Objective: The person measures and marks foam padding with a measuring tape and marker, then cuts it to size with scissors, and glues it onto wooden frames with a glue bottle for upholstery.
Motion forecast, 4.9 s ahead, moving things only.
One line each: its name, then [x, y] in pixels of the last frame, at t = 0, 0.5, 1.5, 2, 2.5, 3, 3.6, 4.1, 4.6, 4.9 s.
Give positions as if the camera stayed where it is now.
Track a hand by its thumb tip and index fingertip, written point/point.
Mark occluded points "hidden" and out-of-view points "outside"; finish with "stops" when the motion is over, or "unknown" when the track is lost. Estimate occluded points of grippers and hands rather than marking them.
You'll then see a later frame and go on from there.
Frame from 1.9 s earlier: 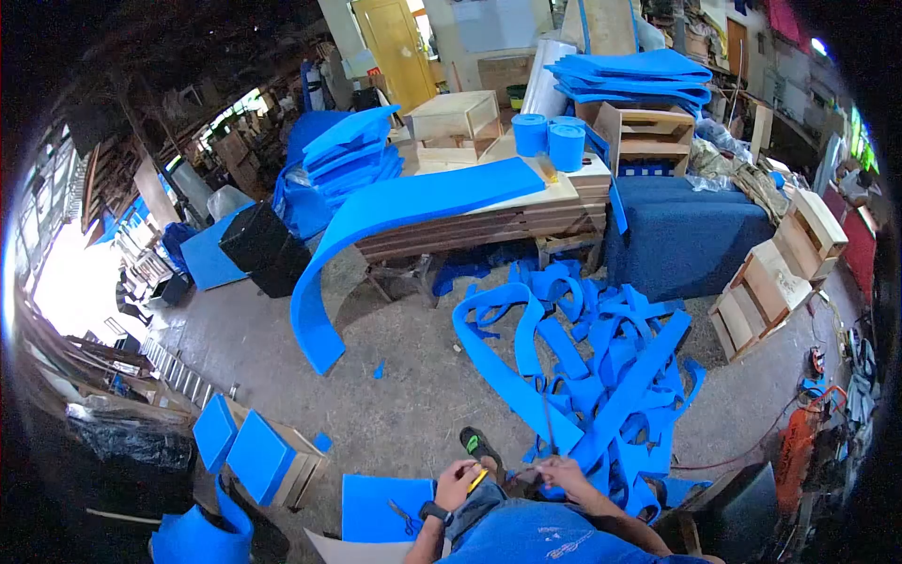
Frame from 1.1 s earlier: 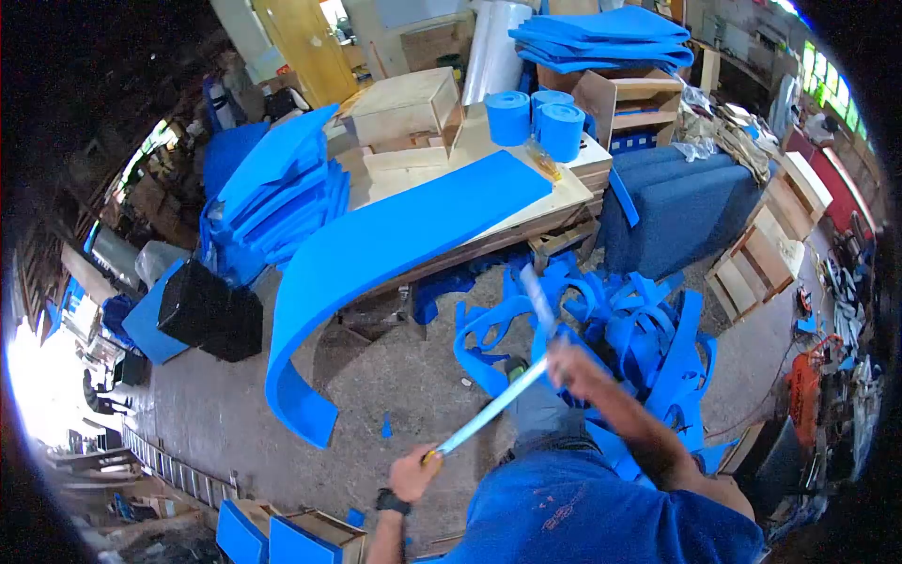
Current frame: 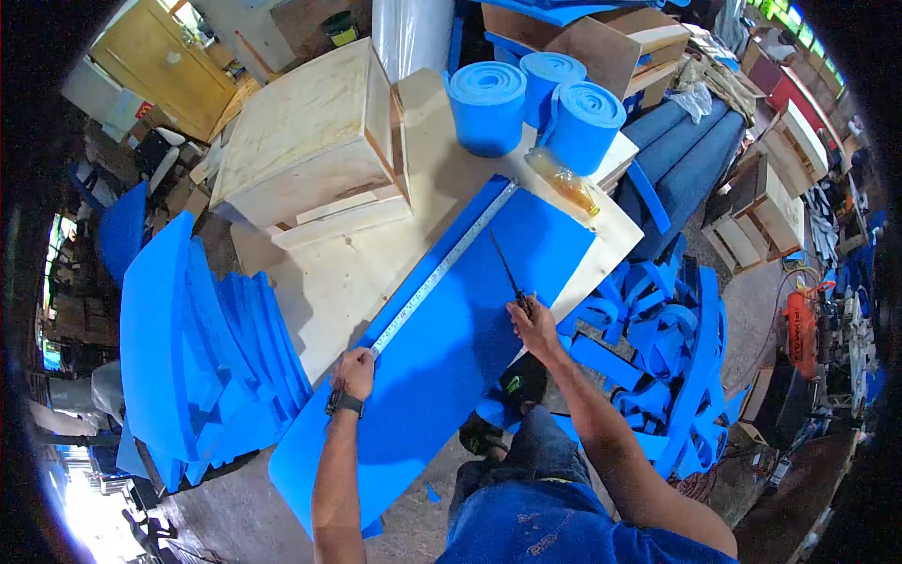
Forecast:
yellow and black tape measure: [364, 360] [363, 353] [368, 353] [369, 352] [371, 353] [386, 376] [422, 411] [426, 403] [425, 403] [418, 412]
long-bladed scissors: [512, 279] [503, 289] [437, 326] [425, 332] [423, 333] [521, 348] [539, 365] [505, 398] [501, 395] [535, 414]
left hand: [369, 352]/[368, 355] [365, 352]/[365, 350] [366, 356]/[364, 353] [366, 355]/[365, 353] [368, 355]/[365, 352] [391, 375]/[391, 376] [430, 408]/[428, 407] [425, 405]/[426, 404] [428, 405]/[426, 404] [416, 405]/[418, 400]
right hand: [509, 307]/[513, 312] [509, 318]/[516, 311] [468, 345]/[468, 328] [455, 339]/[449, 328] [454, 342]/[450, 333] [546, 392]/[549, 374] [562, 417]/[566, 400] [538, 421]/[541, 408] [529, 416]/[534, 404] [567, 433]/[572, 417]

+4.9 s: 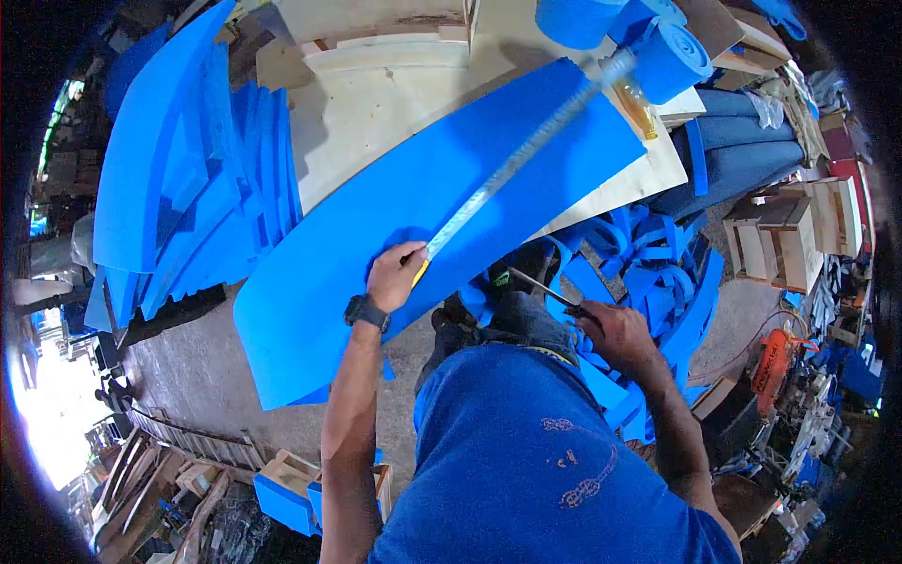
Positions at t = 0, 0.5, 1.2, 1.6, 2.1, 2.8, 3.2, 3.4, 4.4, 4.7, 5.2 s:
yellow and black tape measure: [416, 264] [387, 243] [373, 227] [373, 227] [373, 227] [373, 227] [373, 227] [373, 227] [373, 227] [373, 227] [384, 239]
long-bladed scissors: [552, 295] [541, 252] [439, 153] [433, 158] [441, 171] [439, 168] [439, 171] [449, 182] [534, 273] [426, 153] [483, 232]
left hand: [421, 250]/[423, 246] [392, 239]/[386, 227] [432, 195]/[410, 166] [432, 195]/[411, 164] unknown
right hand: [581, 326]/[588, 312] [565, 300]/[566, 292] [457, 194]/[457, 163] [450, 193]/[449, 165] [464, 210]/[461, 181] [447, 187]/[446, 163] [450, 190]/[447, 167] [465, 202]/[459, 178] [545, 320]/[548, 287] [445, 185]/[442, 160] [493, 250]/[487, 224]

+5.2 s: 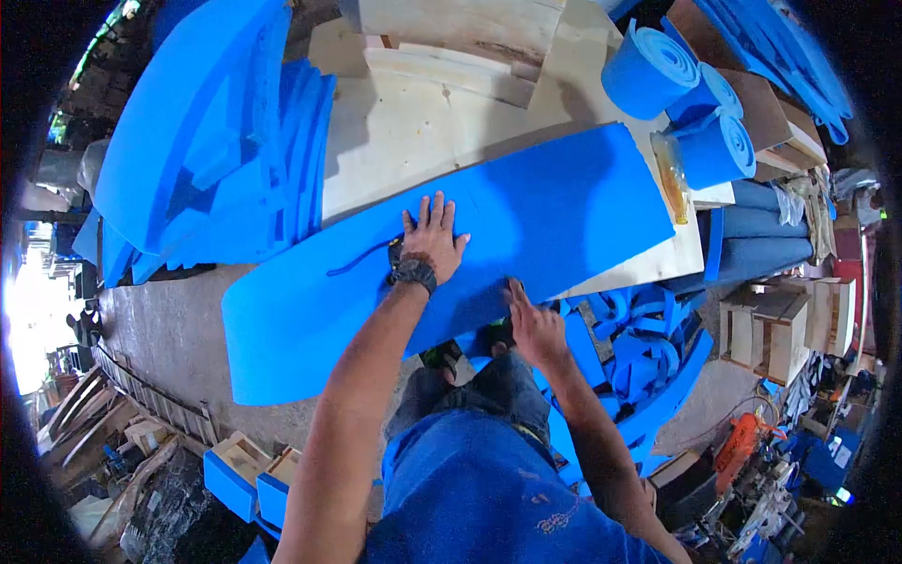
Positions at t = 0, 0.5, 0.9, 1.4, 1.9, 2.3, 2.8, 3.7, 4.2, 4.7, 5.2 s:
yellow and black tape measure: [405, 268] [414, 283] [421, 294] [418, 300] [418, 290] [363, 340] [318, 416] [304, 486] [384, 402] [420, 401] [522, 290]
long-bladed scissors: [507, 286] [577, 377] [600, 268] [598, 212] hidden [418, 155] [531, 284] [599, 219] [649, 230] [570, 221] [553, 243]
blue foam strip: [443, 257] [443, 257] [443, 257] [443, 257] [443, 257] [443, 257] [367, 279] [361, 279] [470, 232] [471, 247] [471, 247]
rectangular blue foam piece: hidden hidden [586, 201] [624, 171] hidden [180, 44] stops
left hand: [465, 237]/[448, 202] [444, 262]/[435, 220] [433, 302]/[415, 265] [430, 310]/[412, 276] [425, 304]/[405, 268] [356, 367]/[332, 332] [276, 420]/[298, 403] [268, 490]/[270, 463] [357, 385]/[375, 392] [425, 386]/[427, 381] [548, 292]/[525, 275]
right hand: [513, 307]/[514, 279] [575, 404]/[580, 390] [573, 273]/[576, 276] [680, 219]/[683, 210] unknown

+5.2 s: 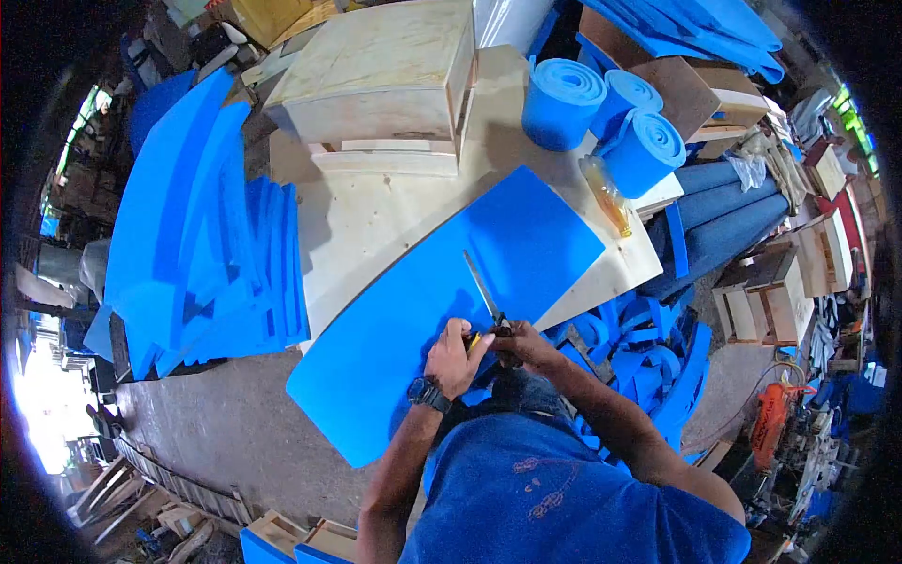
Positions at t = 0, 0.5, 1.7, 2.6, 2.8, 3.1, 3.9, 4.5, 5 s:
yellow and black tape measure: [472, 341] [361, 372] [363, 312] [364, 311] [364, 311] [366, 311] [366, 315] [422, 381] [423, 380]
long-bladed scissors: [486, 296] [581, 150] [531, 304] [438, 296] [433, 298] [434, 299] [489, 312] [541, 341] [506, 378]
left hand: [486, 339]/[465, 329] [368, 361]/[364, 359] [369, 307]/[366, 308] [370, 311]/[369, 312] [370, 312]/[369, 312] [371, 311]/[369, 311] [372, 313]/[371, 314] [430, 380]/[426, 381] [428, 379]/[426, 380]
right hand: [487, 341]/[491, 346] [568, 173]/[567, 185] [543, 326]/[545, 308] [464, 309]/[469, 299] [460, 311]/[463, 301] [462, 313]/[463, 301] [519, 334]/[519, 320] [559, 383]/[565, 362] [538, 402]/[536, 385]

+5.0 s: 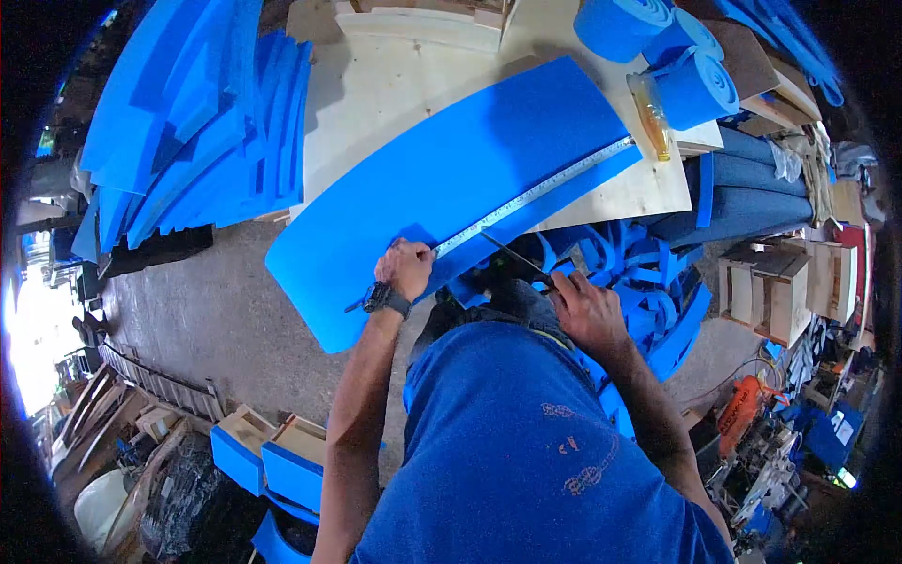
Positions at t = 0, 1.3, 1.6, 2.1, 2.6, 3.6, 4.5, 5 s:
yellow and black tape measure: [424, 255] [350, 201] hidden hidden hidden hidden hidden hidden
long-bladed scissors: [526, 262] [494, 196] [434, 153] [428, 152] [419, 144] [473, 230] [418, 143] [413, 144]
left hand: [431, 254]/[427, 256] [363, 196]/[354, 179] [398, 191]/[403, 159] [398, 194]/[406, 156] [399, 191]/[406, 155] [395, 190]/[405, 155] stops
right hand: [558, 297]/[558, 277] [515, 243]/[515, 232] [455, 196]/[451, 163] [448, 192]/[442, 163] [441, 185]/[435, 160] [490, 263]/[482, 233] [441, 181]/[435, 153] [439, 182]/[431, 156]

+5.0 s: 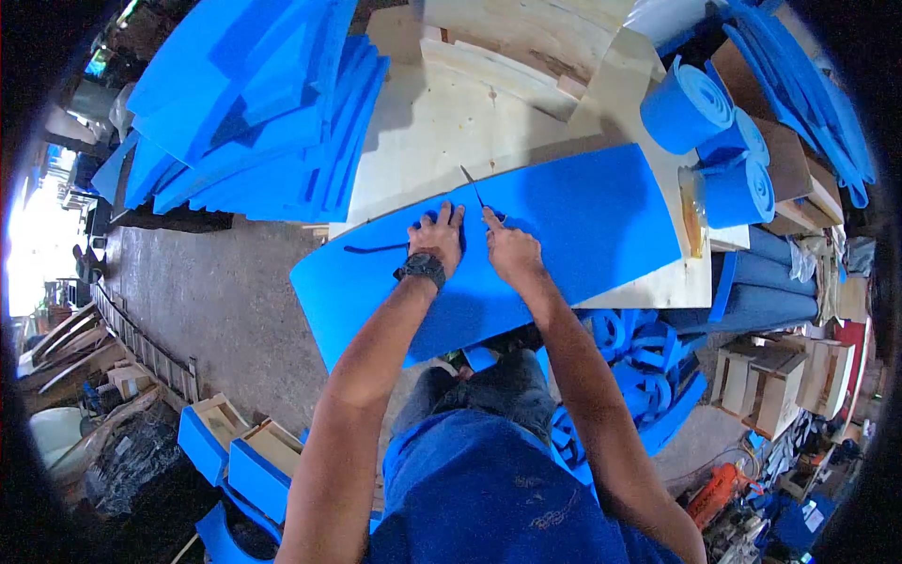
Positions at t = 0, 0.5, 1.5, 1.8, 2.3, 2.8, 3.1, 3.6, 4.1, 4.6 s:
yellow and black tape measure: hidden hidden [423, 278] [414, 259] [353, 255] [408, 228] [394, 211] [385, 219] [392, 232] hidden
long-bladed scissors: [479, 199] [555, 411] [720, 310] [803, 308] [656, 209] [523, 180] [441, 157] [466, 135] stops
blue foam strip: [486, 251] [486, 251] [394, 289] [399, 275] [403, 255] [388, 269] [381, 261] [395, 236] stops
rectangular blue foam piece: hidden hidden [656, 209] [736, 168] [569, 213] [575, 206] [575, 206] [575, 206] [575, 206] [663, 79]
left hand: [451, 237]/[458, 208] [448, 237]/[458, 207] [441, 308]/[445, 282] [435, 261]/[417, 223] [375, 244]/[328, 220] [425, 221]/[400, 204] [411, 206]/[390, 194] [411, 207]/[374, 192] [535, 195]/[514, 167] [633, 68]/[593, 13]
right hand: [493, 242]/[491, 213] [558, 429]/[560, 407] [707, 281]/[708, 280] [784, 288]/[784, 271] [643, 240]/[646, 239] [526, 221]/[530, 207] [462, 198]/[456, 184] [541, 183]/[554, 167] [632, 223]/[643, 217] [741, 147]/[739, 135]

